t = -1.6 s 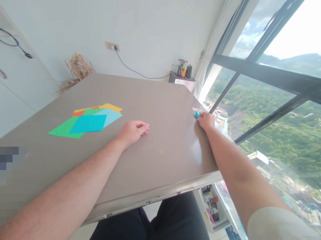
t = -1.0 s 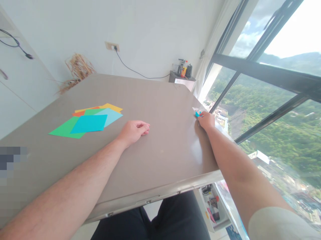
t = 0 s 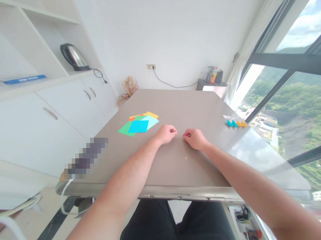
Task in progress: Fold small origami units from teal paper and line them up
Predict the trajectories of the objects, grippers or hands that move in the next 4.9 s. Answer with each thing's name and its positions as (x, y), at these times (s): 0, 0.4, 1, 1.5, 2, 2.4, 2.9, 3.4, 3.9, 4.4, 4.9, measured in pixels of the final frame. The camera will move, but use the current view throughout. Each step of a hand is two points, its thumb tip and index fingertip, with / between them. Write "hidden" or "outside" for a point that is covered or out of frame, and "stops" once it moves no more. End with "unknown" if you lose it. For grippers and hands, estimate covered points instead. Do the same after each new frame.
teal paper sheet: (139, 127) (139, 127) (142, 126) (143, 126) (172, 123) (178, 131) (179, 128) (176, 124) (175, 120) (178, 120) (179, 119)
left hand: (175, 133)/(176, 134) (139, 127)/(137, 122) (144, 129)/(139, 123) (147, 128)/(139, 122) (155, 128)/(148, 123) (152, 122)/(148, 119) (175, 126)/(173, 124) (172, 124)/(170, 122) (172, 123)/(171, 122) (173, 122)/(172, 124) (173, 125)/(174, 126)
right hand: (186, 137)/(184, 139) (157, 128)/(153, 127) (147, 128)/(148, 124) (148, 126)/(148, 123) (182, 122)/(181, 121) (185, 128)/(187, 128) (183, 126)/(187, 127) (184, 131)/(180, 124) (180, 127)/(180, 126) (184, 122)/(185, 126) (185, 122)/(188, 126)

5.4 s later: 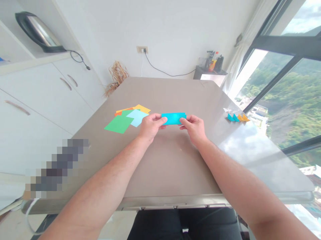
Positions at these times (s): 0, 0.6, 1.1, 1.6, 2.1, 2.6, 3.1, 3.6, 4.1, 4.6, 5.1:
teal paper sheet: (174, 119) (174, 119) (173, 119) (173, 119) (173, 119) (174, 124) (180, 137) (177, 129) (176, 128) (177, 128) (179, 126)
left hand: (169, 118)/(165, 118) (168, 117)/(165, 118) (168, 116)/(165, 118) (167, 116)/(165, 118) (168, 115)/(165, 118) (169, 120)/(166, 122) (176, 129)/(172, 130) (174, 123)/(170, 124) (173, 119)/(169, 122) (176, 124)/(173, 126) (180, 126)/(176, 130)
right hand: (180, 119)/(183, 122) (180, 120)/(183, 124) (179, 120)/(183, 123) (180, 120)/(183, 124) (179, 120)/(183, 124) (182, 119)/(183, 115) (175, 132)/(179, 133) (177, 123)/(180, 126) (177, 122)/(180, 126) (178, 122)/(182, 126) (181, 120)/(184, 124)

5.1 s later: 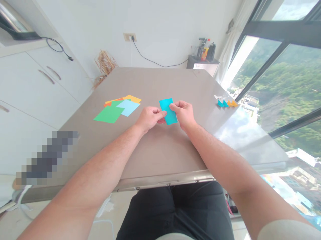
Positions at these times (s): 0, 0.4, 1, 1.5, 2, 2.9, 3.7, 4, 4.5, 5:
teal paper sheet: (169, 111) (169, 110) (171, 108) (169, 108) (166, 108) (166, 121) (164, 115) (164, 116) (165, 116) (167, 113)
left hand: (169, 112)/(166, 116) (172, 117)/(169, 120) (169, 118)/(166, 122) (165, 117)/(164, 121) (165, 109)/(161, 112) (163, 115)/(162, 118) (160, 112)/(158, 114) (161, 112)/(159, 114) (160, 111)/(158, 114) (154, 107)/(154, 107)
right hand: (170, 106)/(174, 110) (171, 105)/(175, 109) (174, 102)/(178, 107) (173, 102)/(176, 107) (170, 103)/(173, 108) (165, 115)/(168, 117) (169, 107)/(176, 111) (167, 110)/(170, 113) (168, 110)/(171, 113) (170, 108)/(174, 111)

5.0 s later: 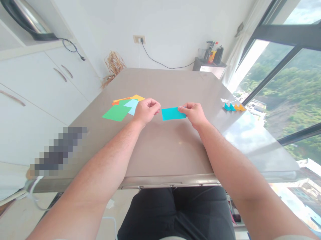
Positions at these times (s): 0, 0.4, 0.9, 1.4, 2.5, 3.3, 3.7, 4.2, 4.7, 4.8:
teal paper sheet: (174, 114) (170, 121) (170, 119) (170, 120) (166, 122) stops
left hand: (161, 107)/(161, 108) (169, 116)/(167, 118) stops
right hand: (177, 109)/(181, 113) (172, 114)/(175, 117) (175, 108)/(172, 114) (171, 112)/(174, 116) (167, 117)/(174, 118) (166, 117)/(173, 119) (166, 117)/(172, 119) (169, 117)/(173, 119) stops

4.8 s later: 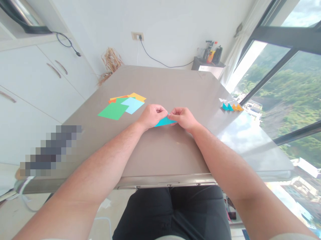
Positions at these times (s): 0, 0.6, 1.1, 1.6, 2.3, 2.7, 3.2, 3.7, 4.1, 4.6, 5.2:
teal paper sheet: (165, 121) (164, 121) (156, 113) (163, 120) (162, 123) (162, 120) (168, 119) (166, 109) stops
left hand: (166, 114)/(166, 117) (167, 114)/(165, 117) (157, 107)/(156, 110) (166, 113)/(164, 116) (166, 115)/(164, 117) (165, 113)/(162, 116) (166, 115)/(162, 117) (166, 114)/(163, 116) (165, 108)/(164, 112) (167, 115)/(166, 116) (172, 115)/(168, 117)
right hand: (167, 117)/(171, 118) (167, 118)/(171, 118) (174, 113)/(175, 114) (171, 116)/(172, 117) (169, 116)/(171, 118) (168, 113)/(172, 117) (173, 106)/(175, 109) (173, 115)/(170, 108) (171, 118)/(169, 115) (168, 113)/(170, 114) (170, 108)/(174, 109)

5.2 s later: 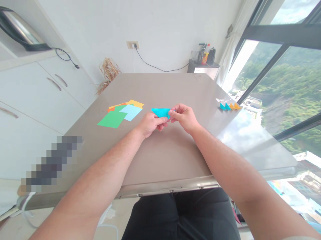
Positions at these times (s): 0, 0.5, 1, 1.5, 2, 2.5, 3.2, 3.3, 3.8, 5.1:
teal paper sheet: (162, 113) (162, 112) (163, 112) (163, 112) (161, 111) (161, 110) (161, 110) (163, 111) (164, 108) (162, 105)
left hand: (170, 119)/(167, 121) (171, 116)/(168, 118) (171, 115)/(169, 118) (171, 115)/(170, 116) (170, 113)/(169, 115) (170, 113)/(169, 113) (168, 114)/(167, 115) (168, 116)/(165, 117) (167, 118)/(165, 120) (165, 114)/(161, 117)
right hand: (168, 112)/(172, 113) (168, 113)/(171, 113) (169, 113)/(172, 108) (169, 113)/(172, 107) (167, 112)/(170, 107) (166, 111)/(175, 115) (170, 112)/(175, 115) (171, 116)/(175, 117) (169, 119)/(172, 120) (167, 116)/(170, 118)

